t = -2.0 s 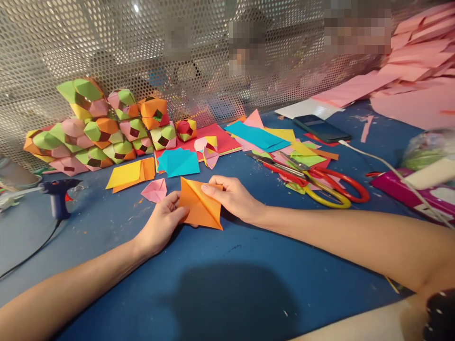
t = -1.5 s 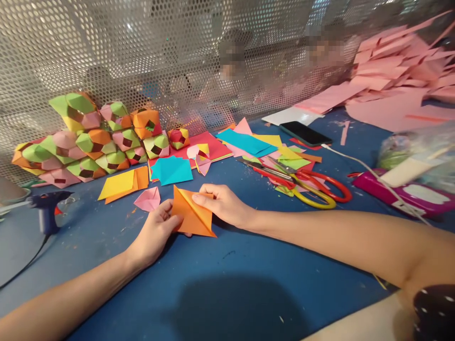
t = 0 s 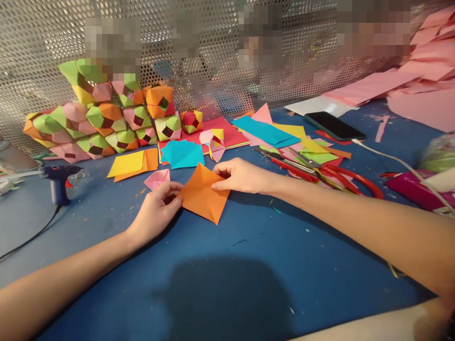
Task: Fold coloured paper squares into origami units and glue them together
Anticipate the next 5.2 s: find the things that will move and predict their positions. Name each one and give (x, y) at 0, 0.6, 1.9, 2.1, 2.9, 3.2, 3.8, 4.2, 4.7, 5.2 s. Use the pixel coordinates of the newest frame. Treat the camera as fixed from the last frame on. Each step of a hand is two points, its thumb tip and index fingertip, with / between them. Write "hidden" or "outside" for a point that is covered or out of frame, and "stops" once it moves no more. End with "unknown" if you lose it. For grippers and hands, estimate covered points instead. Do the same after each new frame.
orange origami paper square: (205, 193) (206, 207) (206, 209) (207, 210) (206, 209) (206, 209) (212, 209) (211, 217) (209, 213) (210, 209)
left hand: (184, 198)/(187, 192) (182, 205)/(187, 200) (180, 205)/(184, 206) (180, 204)/(184, 205) (179, 206)/(182, 206) (176, 206)/(182, 205) (209, 219)/(204, 222) (209, 222)/(204, 222) (207, 223)/(207, 219) (209, 225)/(189, 222)
right hand: (211, 187)/(217, 185) (220, 199)/(217, 204) (226, 217)/(219, 220) (228, 216)/(220, 219) (231, 222)/(221, 221) (231, 223)/(220, 221) (225, 222)/(226, 225) (213, 215)/(208, 207) (216, 215)/(208, 207) (233, 205)/(228, 196)

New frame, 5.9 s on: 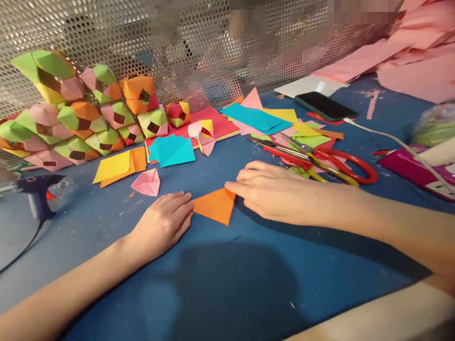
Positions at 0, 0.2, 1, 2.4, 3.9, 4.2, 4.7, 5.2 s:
orange origami paper square: (215, 205) (221, 203) (221, 202) (205, 199) (217, 221) (215, 214) (202, 197) (206, 209)
left hand: (191, 215)/(198, 207) (191, 216)/(198, 206) (195, 222)/(203, 203) (179, 194)/(182, 181) (191, 221)/(205, 200) (195, 219)/(202, 197) (187, 199)/(179, 191) (180, 209)/(187, 201)
right hand: (246, 193)/(239, 195) (257, 194)/(247, 196) (241, 181)/(222, 177) (224, 189)/(206, 168) (229, 199)/(211, 197) (231, 197)/(208, 189) (216, 191)/(209, 164) (222, 205)/(200, 178)

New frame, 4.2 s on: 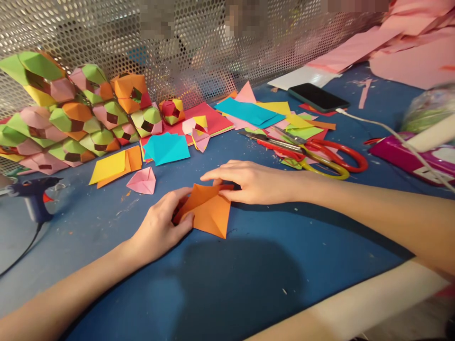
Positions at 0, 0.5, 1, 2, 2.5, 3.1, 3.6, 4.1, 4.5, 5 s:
orange origami paper square: (209, 209) (196, 194) (200, 205) (200, 203) (196, 210) (195, 201) (192, 199) (192, 205) (194, 209) (178, 203)
left hand: (190, 215)/(195, 193) (180, 195)/(173, 188) (175, 206)/(181, 197) (181, 202)/(183, 191) (185, 202)/(182, 193) (186, 200)/(184, 189) (182, 197)/(180, 185) (183, 201)/(183, 178) (184, 202)/(186, 184) (163, 190)/(169, 179)
right hand: (224, 191)/(202, 184) (209, 187)/(202, 160) (216, 200)/(193, 175) (211, 190)/(198, 178) (205, 197)/(198, 185) (207, 185)/(203, 172) (208, 183)/(203, 174) (204, 183)/(206, 178) (203, 185)/(205, 187) (179, 177)/(183, 178)

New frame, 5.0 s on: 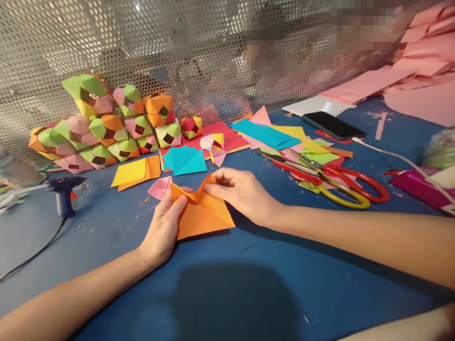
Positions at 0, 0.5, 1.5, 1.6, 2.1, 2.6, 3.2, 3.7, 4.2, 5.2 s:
left hand: (187, 197)/(192, 188) (189, 195)/(196, 199) (191, 200)/(193, 207) (192, 201)/(194, 206) (193, 202)/(192, 206) (193, 203)/(195, 211) (188, 210)/(200, 205) (200, 208)/(201, 206) (197, 205)/(200, 206) (191, 203)/(196, 198)
right hand: (205, 187)/(207, 188) (190, 185)/(197, 187) (195, 197)/(194, 197) (196, 197)/(194, 198) (195, 197)/(194, 200) (197, 201)/(195, 201) (203, 204)/(195, 210) (205, 207)/(196, 210) (202, 202)/(202, 205) (204, 197)/(203, 202)

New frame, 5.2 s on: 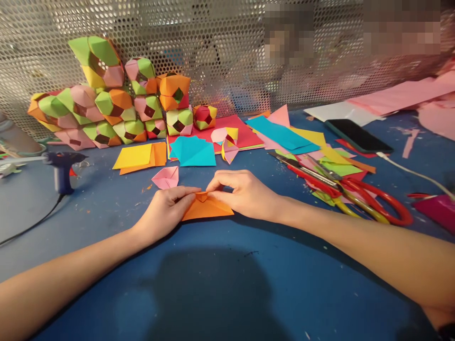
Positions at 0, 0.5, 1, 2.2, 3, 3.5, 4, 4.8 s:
orange origami paper square: (205, 207) (204, 215) (199, 207) (203, 203) (202, 213) (201, 215) (201, 223) (202, 203)
left hand: (197, 196)/(202, 191) (203, 201)/(206, 200) (197, 194)/(198, 196) (194, 201)/(200, 191) (201, 200)/(204, 193) (203, 202)/(201, 206) (205, 206)/(201, 211) (194, 192)/(186, 198)
right hand: (212, 192)/(211, 197) (210, 195)/(209, 202) (205, 196)/(201, 188) (210, 189)/(208, 194) (211, 193)/(208, 200) (208, 194)/(201, 199) (205, 196)/(199, 202) (205, 187)/(201, 188)

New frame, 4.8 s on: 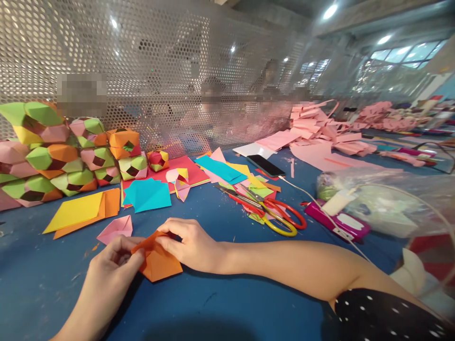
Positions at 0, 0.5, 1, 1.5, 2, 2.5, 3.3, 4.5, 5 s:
orange origami paper square: (158, 259) (159, 268) (161, 266) (158, 263) (158, 265) (163, 266) (160, 264) (162, 264) (156, 260)
left hand: (149, 248)/(141, 256) (151, 250)/(143, 260) (152, 245)/(141, 259) (149, 246)/(139, 261) (149, 250)/(144, 258) (153, 251)/(150, 255) (154, 249)/(160, 248) (152, 248)/(162, 244) (145, 244)/(152, 244)
right hand: (159, 240)/(156, 242) (160, 252)/(152, 254) (158, 247)/(149, 249) (157, 247)/(152, 239) (165, 248)/(157, 248) (163, 245)/(161, 248) (162, 248)/(161, 247) (159, 244)/(159, 249) (158, 246)/(161, 248)

